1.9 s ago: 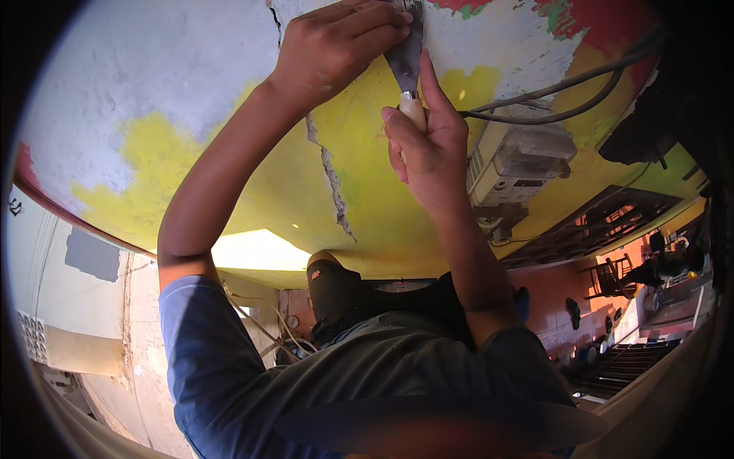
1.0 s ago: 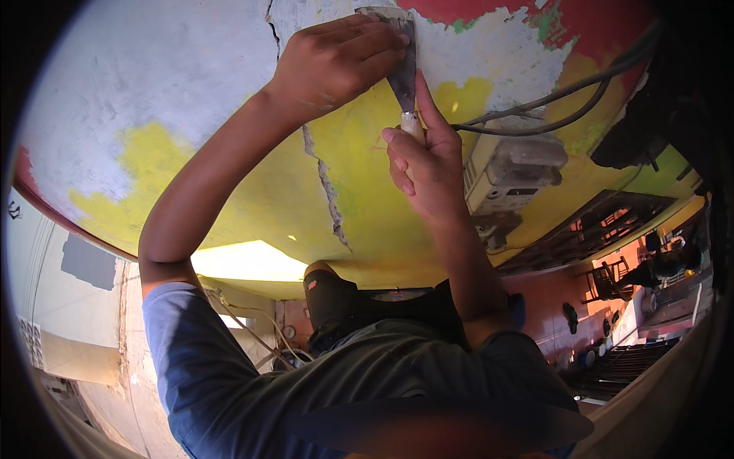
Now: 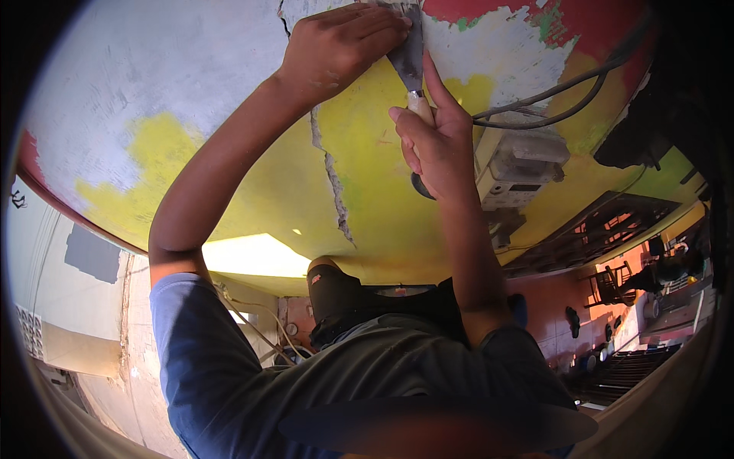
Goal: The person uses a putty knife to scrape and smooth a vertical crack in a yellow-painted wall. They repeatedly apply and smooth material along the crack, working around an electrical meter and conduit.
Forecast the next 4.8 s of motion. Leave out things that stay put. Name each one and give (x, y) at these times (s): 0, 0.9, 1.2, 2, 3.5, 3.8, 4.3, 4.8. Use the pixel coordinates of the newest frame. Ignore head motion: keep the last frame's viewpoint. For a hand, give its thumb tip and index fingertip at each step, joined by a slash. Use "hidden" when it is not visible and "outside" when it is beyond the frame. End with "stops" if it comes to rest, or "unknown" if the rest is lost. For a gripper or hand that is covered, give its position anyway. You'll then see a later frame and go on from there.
metal putty knife with pale wooden handle: (413, 79) (401, 76) (403, 66) (404, 35) (352, 20) (354, 18) (360, 13) (373, 12)
left hand: (387, 40)/(396, 36) (369, 25)/(378, 24) (373, 19)/(374, 15) outside outside outside outside outside
right hand: (396, 120)/(419, 63) (390, 107)/(403, 50) (389, 102)/(405, 44) (387, 64)/(403, 10) (327, 65)/(358, 10) (328, 55)/(362, 2) (336, 51)/outside (352, 45)/outside

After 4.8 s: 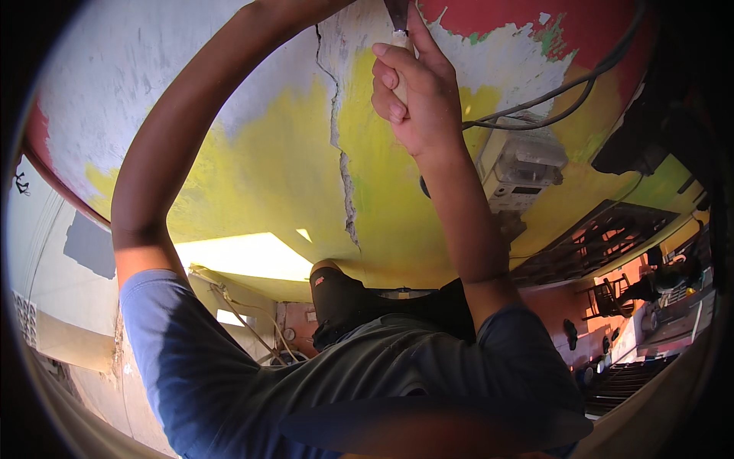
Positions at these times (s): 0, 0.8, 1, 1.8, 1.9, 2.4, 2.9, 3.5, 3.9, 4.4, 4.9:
metal putty knife with pale wooden handle: (399, 23) (417, 17) (405, 118) (379, 261) (373, 264) (410, 271) (403, 210) (402, 82) (393, 60) (398, 46) (402, 50)
left hand: outside outside (365, 93)/(370, 88) (385, 271)/(393, 269) (386, 267)/(399, 266) (380, 265)/(391, 264) (383, 225)/(381, 182) (373, 36)/(383, 26) (377, 24)/(380, 17) (375, 13)/(376, 9) (372, 13)/(377, 10)
right hand: (381, 51)/(402, 10) (397, 47)/(413, 3) (403, 164)/(408, 103) (392, 272)/(389, 260) (381, 271)/(378, 260) (424, 278)/(424, 270) (415, 232)/(403, 206) (404, 90)/(404, 57) (404, 76)/(399, 45) (413, 63)/(405, 35) (418, 65)/(406, 35)

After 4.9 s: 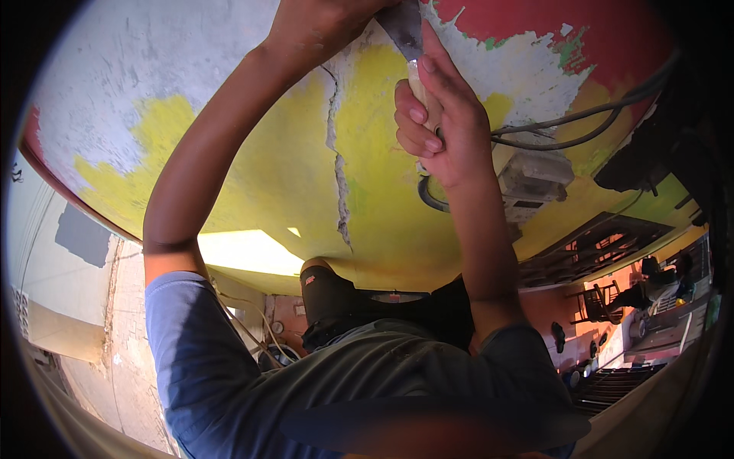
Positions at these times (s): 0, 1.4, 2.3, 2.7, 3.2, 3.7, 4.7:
metal putty knife with pale wooden handle: (412, 50) (409, 73) (410, 70) (417, 36) (417, 45) (422, 40) (421, 80)
left hand: (381, 8)/(388, 4) (383, 29)/(388, 28) (391, 8)/(394, 6) outside outside outside (394, 35)/(396, 33)
right hand: (430, 70)/(417, 34) (429, 96)/(415, 57) (426, 70)/(419, 37) (438, 54)/(428, 19) (432, 60)/(420, 25) (442, 45)/(429, 12) (437, 99)/(423, 66)

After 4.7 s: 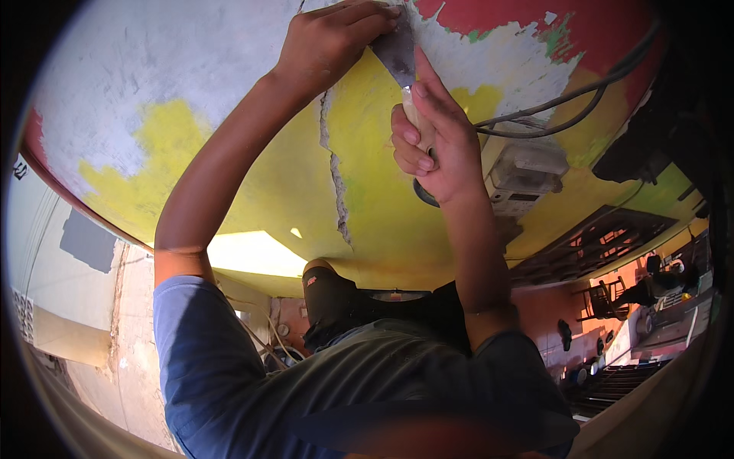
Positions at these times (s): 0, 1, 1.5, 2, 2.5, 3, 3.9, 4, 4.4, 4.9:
metal putty knife with pale wooden handle: (405, 77) (399, 47) (405, 56) (405, 73) (412, 70) (408, 49) (467, 301) (471, 303) (441, 295) (400, 283)
left hand: (377, 34)/(379, 32) (376, 6)/(379, 2) outside (383, 30)/(380, 30) (391, 9)/(396, 5) outside (387, 301)/(395, 289) (392, 305)/(400, 292) (433, 310)/(450, 297) (396, 285)/(402, 278)
right hand: (420, 94)/(409, 63) (420, 62)/(408, 24) (418, 54)/(409, 25) (419, 94)/(411, 60) (424, 69)/(415, 39) (429, 45)/(418, 14) (467, 310)/(468, 302) (469, 313)/(470, 306) (438, 311)/(437, 304) (474, 303)/(481, 293)

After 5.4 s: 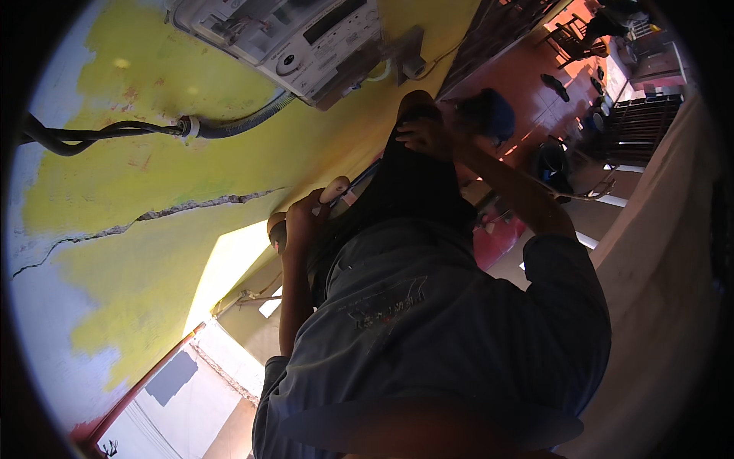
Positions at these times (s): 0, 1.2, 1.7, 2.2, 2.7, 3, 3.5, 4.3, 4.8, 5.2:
metal putty knife with pale wooden handle: (326, 196) (328, 188) (340, 183) hidden hidden hidden (478, 130) (452, 135) (375, 169) (354, 170)
left hand: (329, 202)/(327, 191) (331, 193)/(329, 187) (344, 189)/(342, 183) (455, 165)/(463, 151) (507, 211)/(519, 202) (521, 213)/(543, 191) (480, 142)/(487, 149) (436, 155)/(430, 157) (378, 187)/(382, 182) (361, 194)/(369, 188)
right hand: (414, 128)/(409, 118) (412, 173)/(403, 149) (451, 126)/(452, 117) (465, 171)/(456, 152) (482, 138)/(485, 138) (487, 130)/(488, 133) (468, 144)/(469, 138) (507, 189)/(497, 162) outside outside

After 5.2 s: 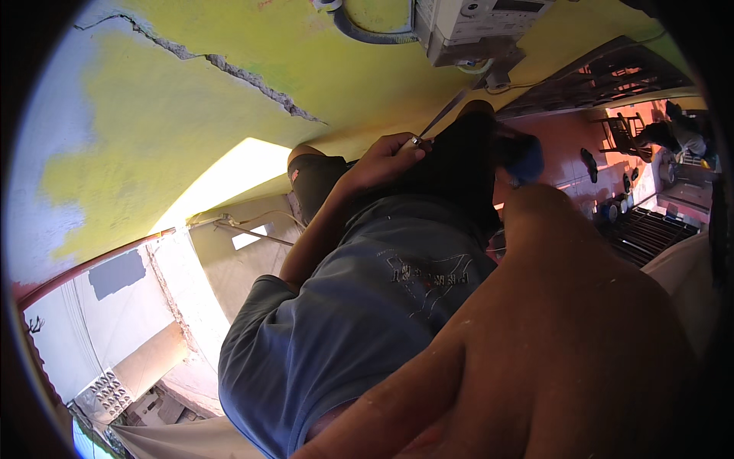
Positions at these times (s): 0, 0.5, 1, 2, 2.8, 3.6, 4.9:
left hand: (422, 154)/(429, 154) (429, 162)/(432, 158) (425, 153)/(436, 151) (432, 151)/(448, 142) (398, 147)/(410, 140) (399, 143)/(411, 138) (398, 139)/(409, 135)
right hand: (492, 428)/(439, 420) (535, 402)/(488, 396) (665, 250)/(655, 223) unknown

